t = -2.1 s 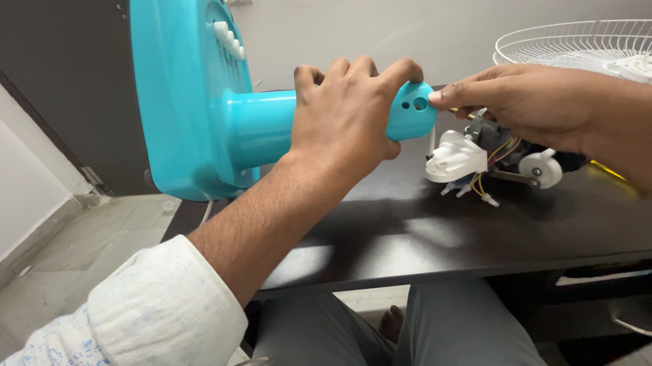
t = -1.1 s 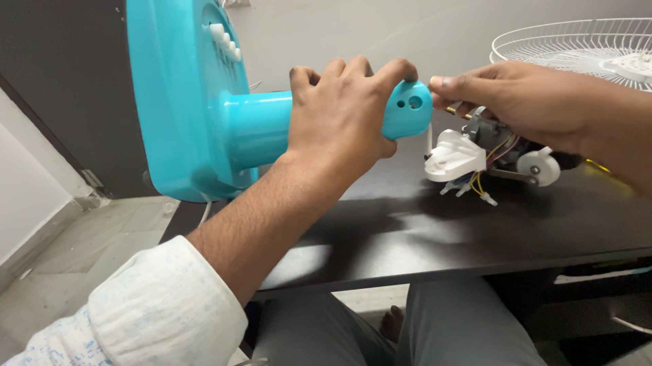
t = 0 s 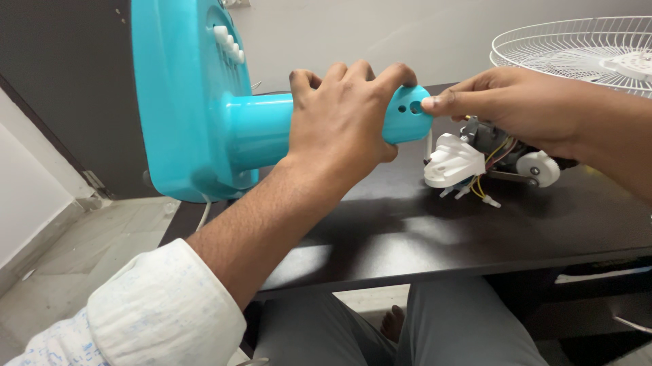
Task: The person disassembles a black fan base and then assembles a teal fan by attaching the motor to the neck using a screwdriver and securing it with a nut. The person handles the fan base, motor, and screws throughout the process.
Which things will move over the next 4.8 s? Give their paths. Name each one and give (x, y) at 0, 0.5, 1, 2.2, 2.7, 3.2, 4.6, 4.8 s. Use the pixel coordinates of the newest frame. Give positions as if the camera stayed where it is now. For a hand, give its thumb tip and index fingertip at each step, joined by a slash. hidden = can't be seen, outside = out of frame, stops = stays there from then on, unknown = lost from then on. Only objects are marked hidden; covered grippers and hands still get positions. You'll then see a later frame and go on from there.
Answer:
right hand: (427, 106)/(445, 122) (432, 102)/(437, 125) (442, 94)/(448, 102) outside outside outside (415, 119)/(415, 90) (413, 125)/(412, 98)

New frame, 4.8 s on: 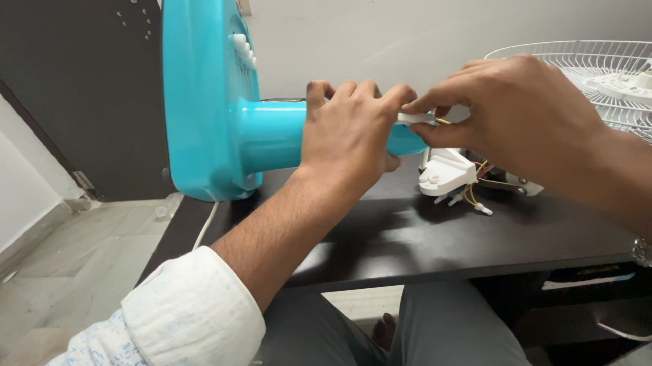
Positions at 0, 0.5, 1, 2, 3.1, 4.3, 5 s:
left hand: (392, 164)/(406, 97) (389, 163)/(396, 76) (388, 160)/(397, 74) (389, 164)/(391, 70) (383, 160)/(391, 70) (391, 163)/(397, 65) (402, 167)/(410, 97)
right hand: (415, 136)/(414, 111) (419, 144)/(414, 106) (426, 126)/(424, 97) (414, 181)/(427, 89) (445, 157)/(466, 137) (415, 188)/(437, 102) (495, 118)/(541, 81)

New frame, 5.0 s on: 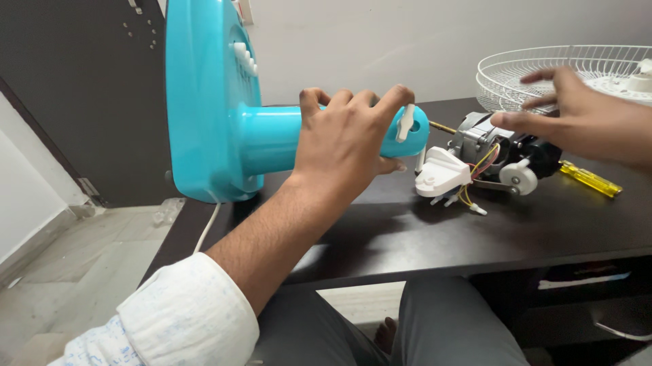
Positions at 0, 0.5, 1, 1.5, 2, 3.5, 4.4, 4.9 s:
fan motor with white bracket: (493, 150) (494, 152) (517, 120) (523, 116) (528, 118) (513, 128) (517, 124) (512, 129)
left hand: (398, 169)/(405, 100) (401, 183)/(394, 115) (402, 180)/(392, 115) (404, 171)/(407, 110) (407, 166)/(406, 110) (418, 166)/(408, 114) (423, 158)/(412, 113) (429, 180)/(417, 98)
right hand: (489, 121)/(535, 84) (496, 138)/(505, 145) (533, 115)/(529, 122) (535, 114)/(539, 115) (529, 124)/(525, 112) (514, 139)/(519, 110) (515, 139)/(531, 104) (512, 141)/(520, 110)

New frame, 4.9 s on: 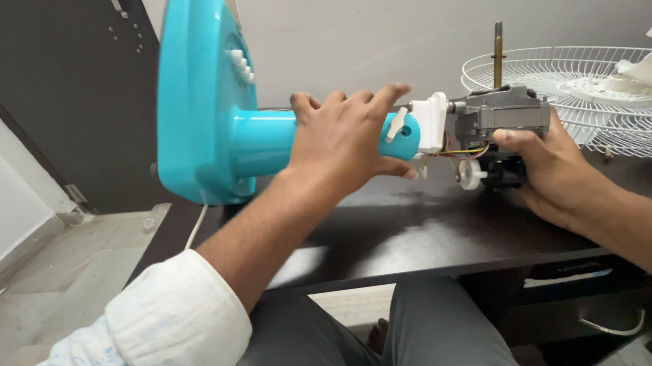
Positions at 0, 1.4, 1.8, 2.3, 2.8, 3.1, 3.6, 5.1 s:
white wing knob screw: (397, 124) (397, 126) (395, 130) (398, 138) (398, 133) (395, 128) stops
left hand: (416, 175)/(402, 95) (393, 139)/(399, 55) (397, 111)/(372, 52) (395, 149)/(445, 79) (388, 132)/(429, 59) (408, 136)/(396, 65) (406, 135)/(394, 60) (408, 140)/(399, 73)

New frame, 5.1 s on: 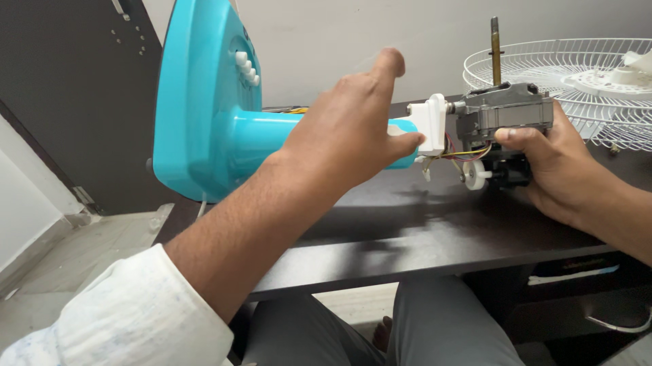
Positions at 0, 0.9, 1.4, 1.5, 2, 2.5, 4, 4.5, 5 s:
teal fan base with neck: (239, 139) (242, 138) (236, 137) (234, 139) (235, 139) (235, 141) (225, 131) (231, 139) (229, 136)
left hand: (409, 142)/(399, 75) (396, 166)/(455, 83) (389, 169)/(390, 108) (388, 168)/(389, 108) (391, 166)/(395, 104) (396, 171)/(398, 109) (389, 151)/(396, 114) (400, 153)/(401, 117) (399, 163)/(395, 118)
right hand: (496, 137)/(509, 107) (500, 137)/(512, 105) (504, 134)/(514, 104) (505, 133)/(514, 103) (504, 136)/(517, 102) (504, 138)/(520, 101) (499, 138)/(508, 108) (500, 141)/(512, 109) (500, 141)/(513, 107)

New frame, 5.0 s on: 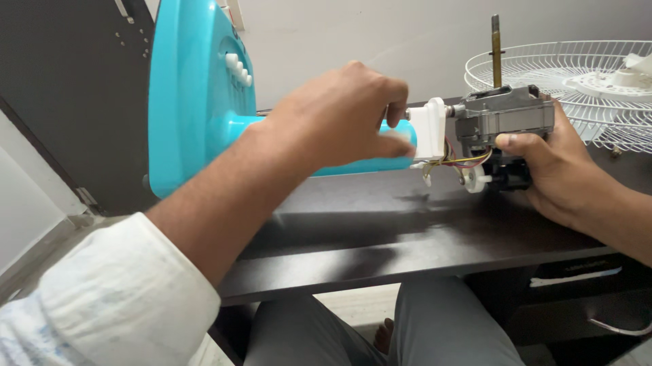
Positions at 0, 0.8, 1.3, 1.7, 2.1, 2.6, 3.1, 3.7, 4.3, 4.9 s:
teal fan base with neck: (229, 134) (218, 120) (231, 130) (236, 136) (232, 136) (220, 124) (232, 137) (234, 139) (221, 123) (221, 122)
left hand: (397, 161)/(393, 117) (381, 148)/(435, 83) (399, 160)/(397, 117) (399, 141)/(411, 118) (396, 160)/(398, 126) (393, 172)/(415, 129) (397, 159)/(401, 123) (401, 149)/(401, 115) (382, 173)/(418, 128) (395, 167)/(421, 131)

